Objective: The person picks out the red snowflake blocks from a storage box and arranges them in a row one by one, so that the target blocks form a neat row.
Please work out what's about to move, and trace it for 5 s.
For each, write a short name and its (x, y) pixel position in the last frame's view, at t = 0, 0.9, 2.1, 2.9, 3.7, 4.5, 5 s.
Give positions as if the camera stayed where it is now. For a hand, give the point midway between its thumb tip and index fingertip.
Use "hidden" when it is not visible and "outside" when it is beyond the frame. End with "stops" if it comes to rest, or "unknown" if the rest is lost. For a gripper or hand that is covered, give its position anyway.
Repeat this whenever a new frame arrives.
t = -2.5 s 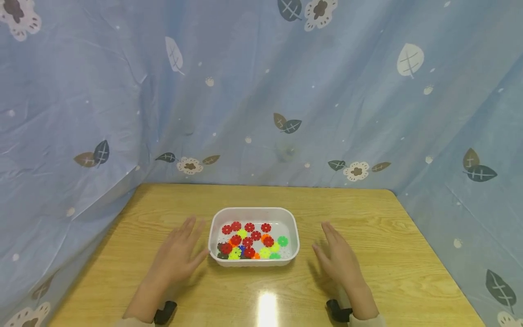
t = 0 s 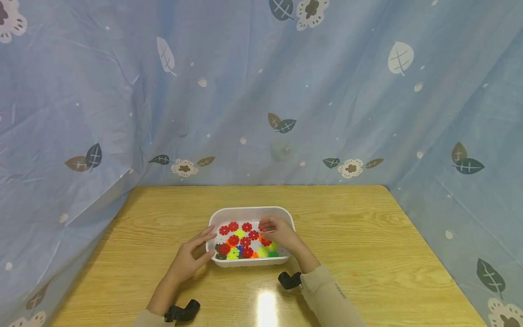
red snowflake block: (266, 242) (266, 240) (265, 238) (264, 226) (286, 220) (311, 228) (312, 232)
right hand: (261, 230) (264, 239) (265, 240) (263, 227) (289, 218) (315, 227) (315, 229)

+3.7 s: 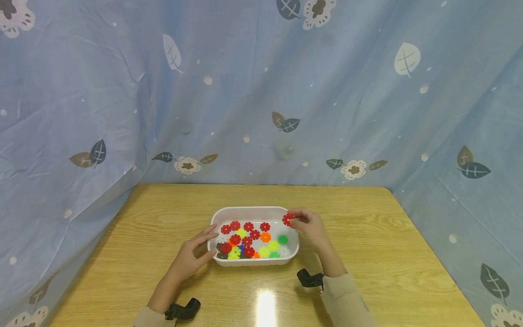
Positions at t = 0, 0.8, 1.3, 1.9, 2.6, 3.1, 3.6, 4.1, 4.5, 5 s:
red snowflake block: (288, 220) (313, 229) (314, 233) stops
right hand: (291, 218) (317, 228) (317, 230) (316, 231) (318, 230) (308, 225) (283, 227) (260, 231) (250, 238) (248, 247)

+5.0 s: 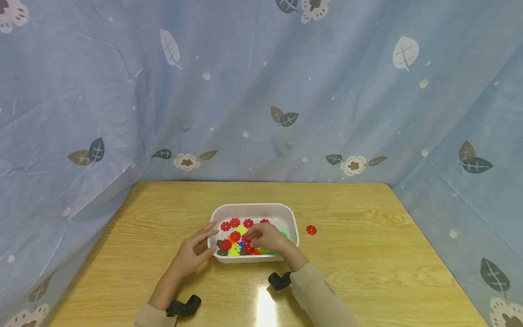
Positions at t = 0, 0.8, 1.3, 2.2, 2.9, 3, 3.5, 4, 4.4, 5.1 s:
red snowflake block: (249, 249) (248, 247) (248, 245) (248, 229) (270, 219) (274, 218) (304, 217) (321, 224) (323, 229) (320, 231)
right hand: (248, 243) (245, 251) (247, 251) (248, 230) (271, 219) (277, 218) (308, 217) (324, 224) (328, 228) (328, 229)

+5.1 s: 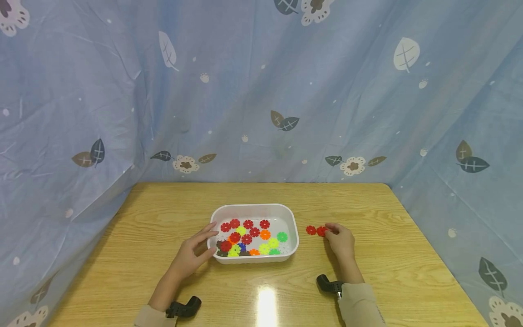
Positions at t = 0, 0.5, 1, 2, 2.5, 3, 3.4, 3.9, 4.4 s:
right hand: (328, 230) (331, 228) (319, 223) (274, 218) (266, 214) (265, 214) (266, 219) (265, 222) (264, 225)

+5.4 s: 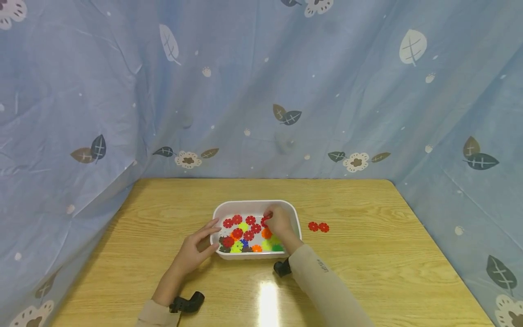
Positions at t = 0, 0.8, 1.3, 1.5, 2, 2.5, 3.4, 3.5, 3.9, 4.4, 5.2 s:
red snowflake block: (266, 221) (265, 210) (281, 206) (290, 205) (318, 210) (332, 223) (334, 227) stops
right hand: (266, 221) (268, 209) (284, 204) (294, 204) (322, 209) (338, 221) (341, 227) (341, 226) (342, 221) (316, 209) (265, 214)

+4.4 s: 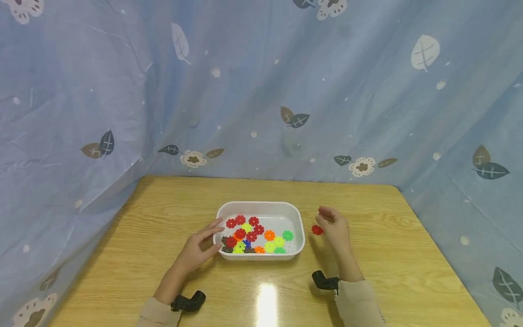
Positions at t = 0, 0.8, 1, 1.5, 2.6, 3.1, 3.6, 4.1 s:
right hand: (320, 213) (269, 216) (263, 215) (260, 220) (259, 231) (261, 229) (262, 225) (262, 219)

